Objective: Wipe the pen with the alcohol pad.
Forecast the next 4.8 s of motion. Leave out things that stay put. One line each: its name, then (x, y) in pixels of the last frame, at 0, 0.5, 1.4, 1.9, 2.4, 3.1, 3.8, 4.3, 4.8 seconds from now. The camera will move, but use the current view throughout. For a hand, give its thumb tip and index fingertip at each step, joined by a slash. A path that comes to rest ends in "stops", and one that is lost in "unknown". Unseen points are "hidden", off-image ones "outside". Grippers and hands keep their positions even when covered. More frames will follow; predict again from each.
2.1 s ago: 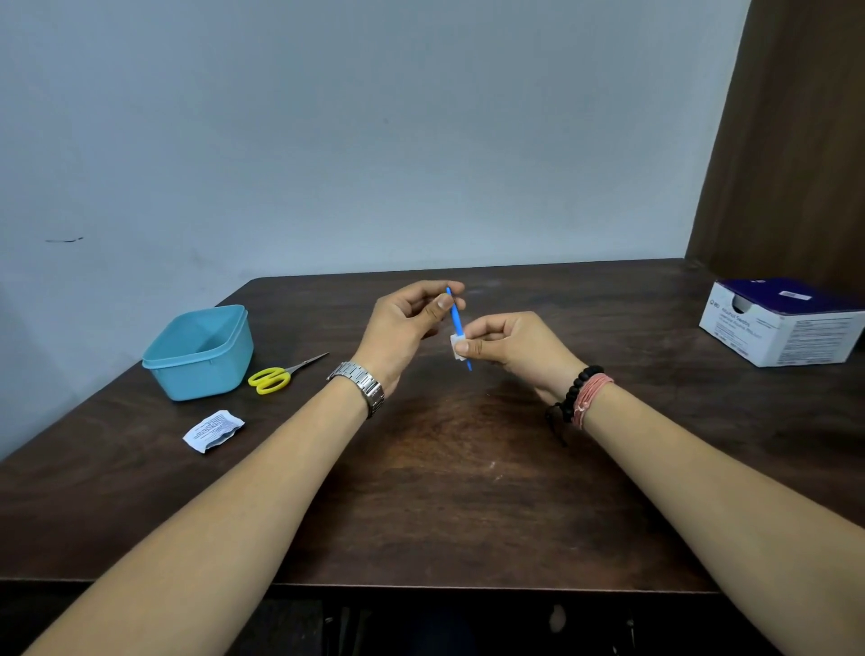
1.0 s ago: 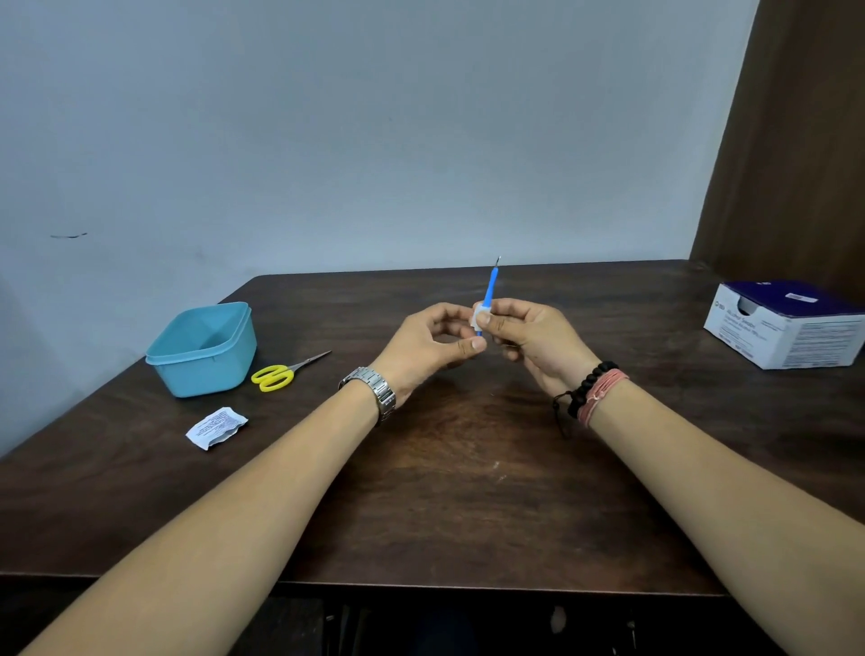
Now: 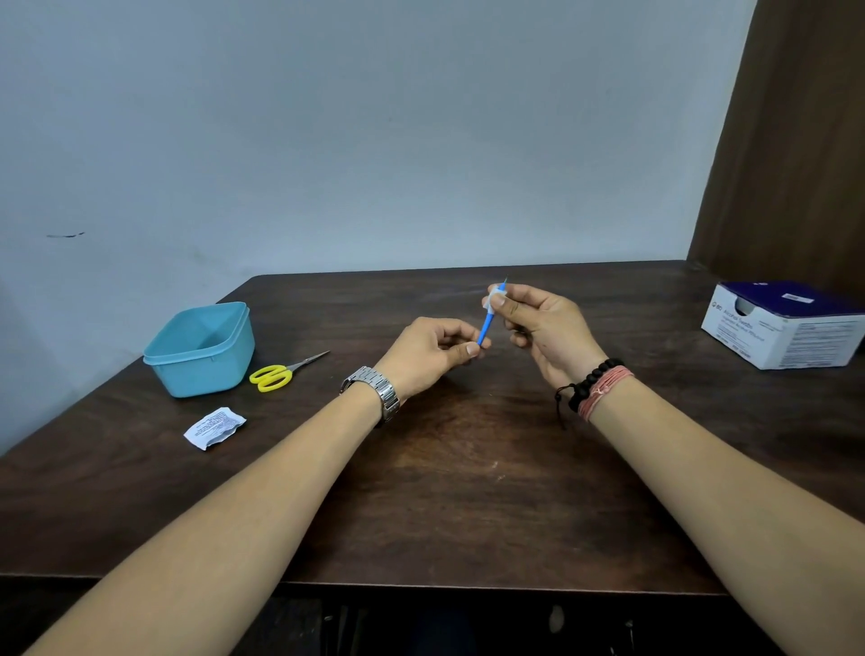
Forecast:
white alcohol pad: (495, 296) (497, 291) (530, 273) (485, 302) (491, 303) (481, 307) (491, 298) stops
left hand: (479, 346)/(489, 343) (482, 348)/(482, 343) (485, 357)/(484, 355) (476, 346)/(480, 344) (478, 344)/(483, 342) (484, 349)/(470, 345) (482, 345)/(476, 344) stops
right hand: (491, 297)/(488, 291) (495, 293)/(490, 287) (529, 270)/(528, 267) (491, 306)/(485, 297) (489, 302)/(487, 298) (481, 307)/(478, 303) (492, 294)/(487, 290) stops

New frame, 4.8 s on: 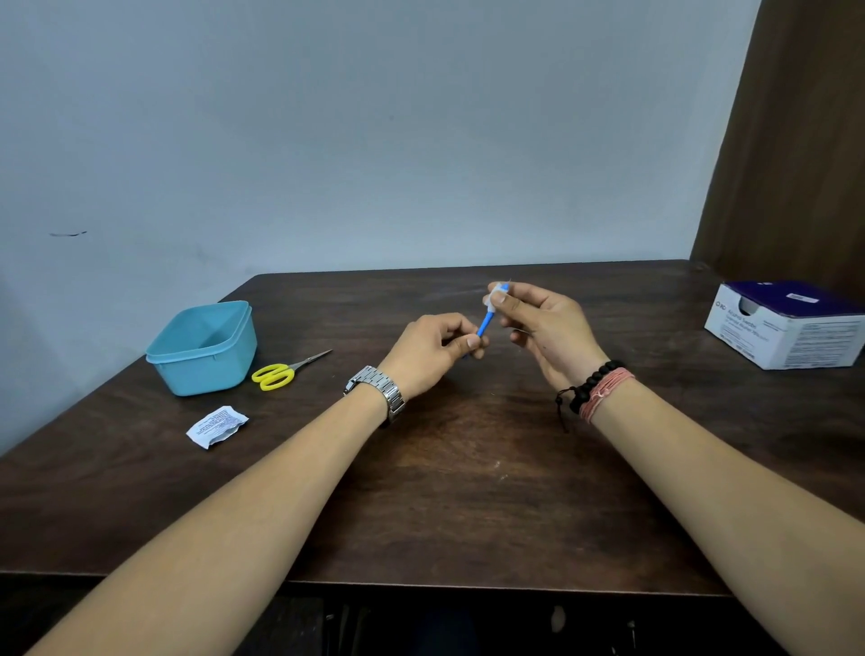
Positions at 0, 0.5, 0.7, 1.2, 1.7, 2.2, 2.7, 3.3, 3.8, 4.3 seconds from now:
blue pen: (489, 315) (492, 315) (490, 315) (486, 317) (486, 315) (488, 309) (486, 307) (465, 341) (459, 334) (452, 324)
white alcohol pad: (495, 295) (499, 294) (497, 294) (492, 300) (490, 302) (487, 306) (483, 309) (462, 338) (460, 350) (460, 355)
left hand: (479, 338)/(481, 347) (485, 339)/(482, 348) (485, 343)/(472, 344) (479, 336)/(479, 346) (478, 328)/(481, 342) (481, 329)/(469, 337) (483, 320)/(469, 332) (466, 298)/(464, 308) (450, 287)/(451, 297) (443, 284)/(449, 289)
right hand: (493, 293)/(490, 288) (496, 293)/(491, 289) (494, 293)/(488, 290) (490, 297)/(484, 295) (487, 300)/(480, 296) (482, 305)/(474, 306) (481, 305)/(472, 304) (459, 333)/(453, 336) (454, 344)/(452, 352) (451, 348)/(451, 356)

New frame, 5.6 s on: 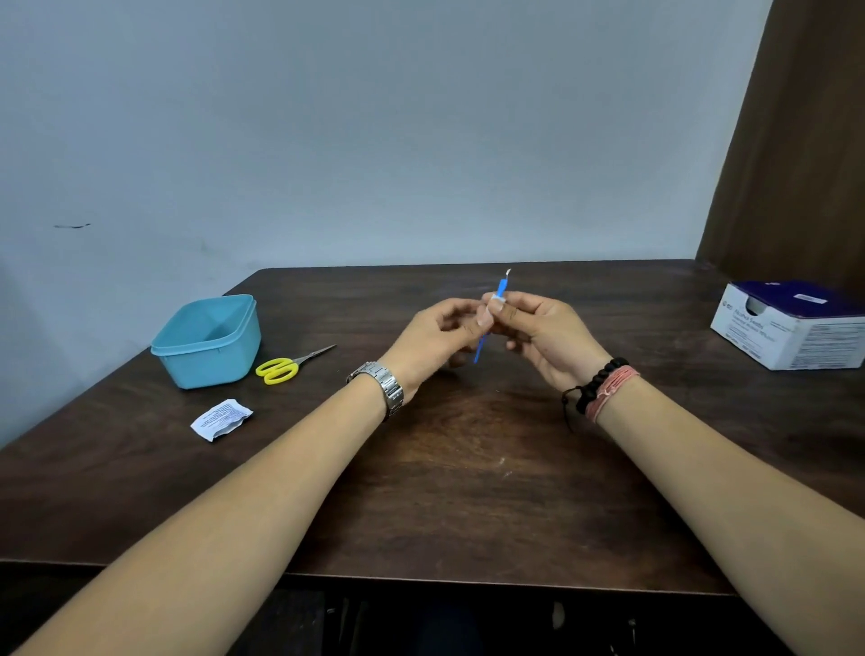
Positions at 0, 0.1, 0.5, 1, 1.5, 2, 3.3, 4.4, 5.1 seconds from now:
blue pen: (491, 315) (495, 314) (495, 308) (495, 307) (497, 308) (497, 305) (490, 308) (470, 318) (462, 321)
white alcohol pad: (496, 303) (498, 303) (497, 300) (501, 296) (501, 302) (504, 296) (522, 285) (486, 314) (466, 348)
left hand: (489, 318)/(491, 311) (495, 337)/(491, 326) (485, 327)/(483, 322) (486, 325)/(475, 315) (486, 323)/(477, 313) (480, 320)/(473, 311) (478, 320)/(474, 312) (466, 293)/(466, 302) (467, 295)/(463, 301)
right hand: (489, 303)/(482, 299) (493, 300)/(486, 295) (489, 301)/(482, 295) (493, 298)/(488, 292) (486, 305)/(478, 309) (487, 299)/(481, 301) (507, 282)/(500, 284) (478, 319)/(473, 311) (463, 349)/(462, 348)

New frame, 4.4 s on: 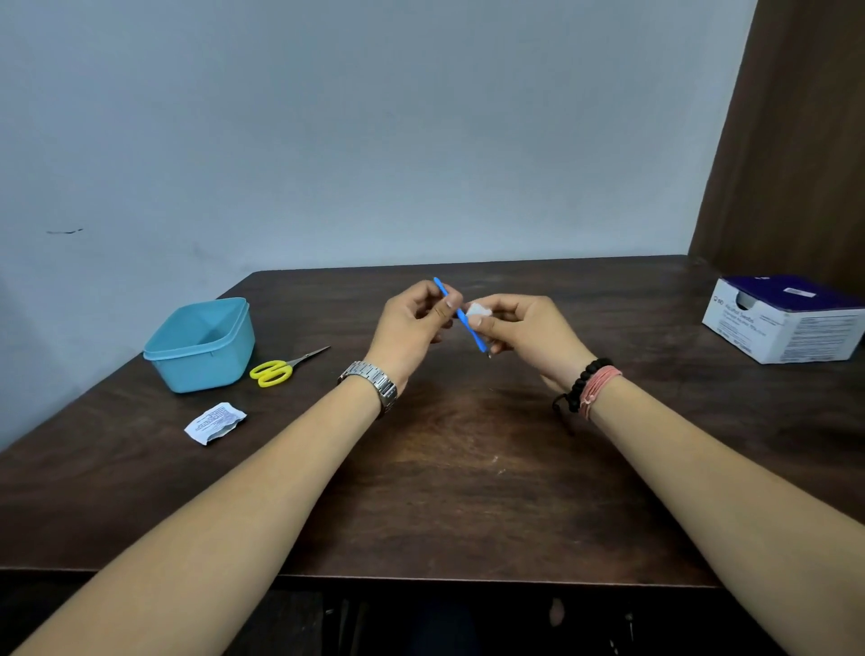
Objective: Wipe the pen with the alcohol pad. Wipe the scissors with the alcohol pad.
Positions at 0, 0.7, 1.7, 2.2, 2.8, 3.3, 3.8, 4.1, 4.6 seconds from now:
blue pen: (462, 318) (454, 321) (486, 305) (492, 312) (488, 313) (437, 275) (282, 270) (191, 292) hidden
white alcohol pad: (478, 314) (458, 348) (487, 296) (511, 278) (506, 283) (518, 275) (483, 307) (471, 316) (461, 326)
left hand: (457, 293)/(458, 302) (459, 295)/(455, 301) (479, 333)/(470, 330) (480, 340)/(471, 333) (477, 334)/(469, 328) (417, 284)/(416, 279) (273, 240)/(278, 238) (208, 267)/(201, 267) (301, 332)/(297, 319)
right hand: (470, 319)/(465, 311) (456, 349)/(455, 348) (493, 299)/(484, 295) (512, 277)/(508, 275) (508, 279)/(502, 278) (521, 274)/(517, 272) (483, 302)/(482, 292) (472, 311)/(481, 303) (465, 328)/(457, 314)

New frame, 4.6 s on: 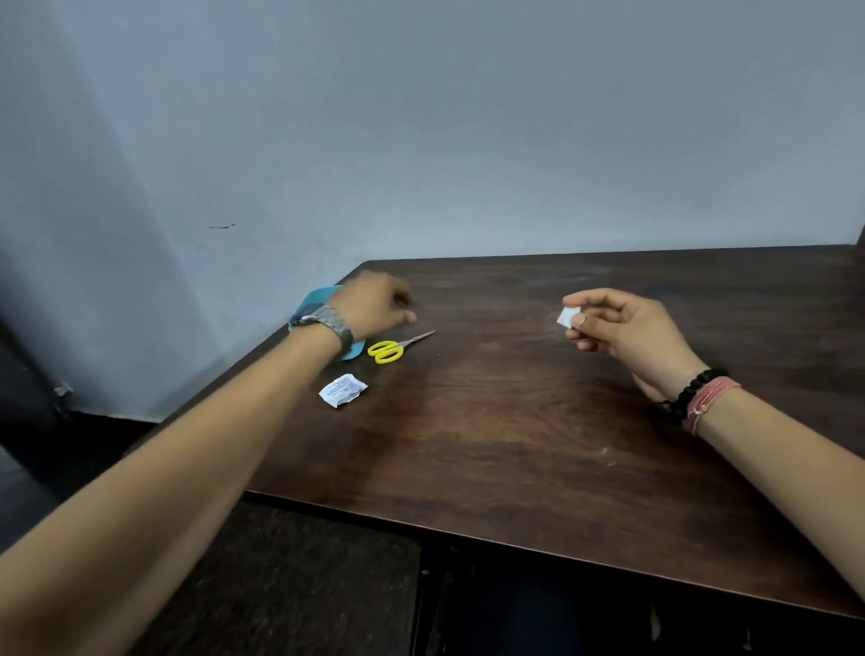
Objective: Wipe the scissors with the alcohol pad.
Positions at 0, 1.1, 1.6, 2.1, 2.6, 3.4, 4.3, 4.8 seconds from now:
white alcohol pad: (569, 317) (582, 322) (572, 330) (574, 335) (574, 329) (591, 322) (576, 320) (584, 319)
yellow-handled scissors: (399, 346) (553, 319) (555, 316) (561, 310) (557, 307) (562, 306) (549, 305) (555, 306)
left hand: (413, 315)/(409, 304) (546, 308)/(561, 308) (546, 307)/(562, 304) (554, 295)/(567, 294) (561, 296)/(566, 306) (567, 298)/(569, 310) (555, 292)/(562, 303) (563, 295)/(560, 308)
right hand: (573, 319)/(566, 304) (585, 319)/(583, 310) (570, 330)/(572, 321) (570, 329)/(567, 338) (575, 329)/(567, 328) (555, 332)/(573, 311) (578, 320)/(577, 319) (594, 311)/(589, 321)

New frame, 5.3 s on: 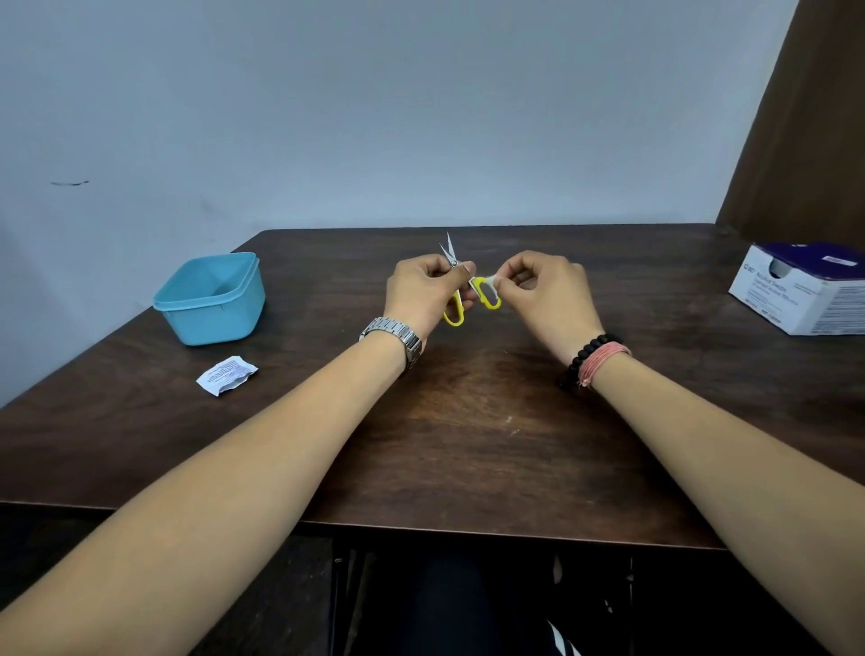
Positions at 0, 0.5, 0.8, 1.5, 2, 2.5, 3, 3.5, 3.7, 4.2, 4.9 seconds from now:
right hand: (500, 277)/(499, 287) (504, 277)/(500, 283) (501, 279)/(496, 282) (490, 280)/(501, 278) (482, 291)/(483, 292) (474, 298)/(475, 294) (493, 282)/(497, 286) (475, 296)/(487, 282) (485, 283)/(493, 288) (496, 286)/(484, 283) (481, 294)/(486, 299)

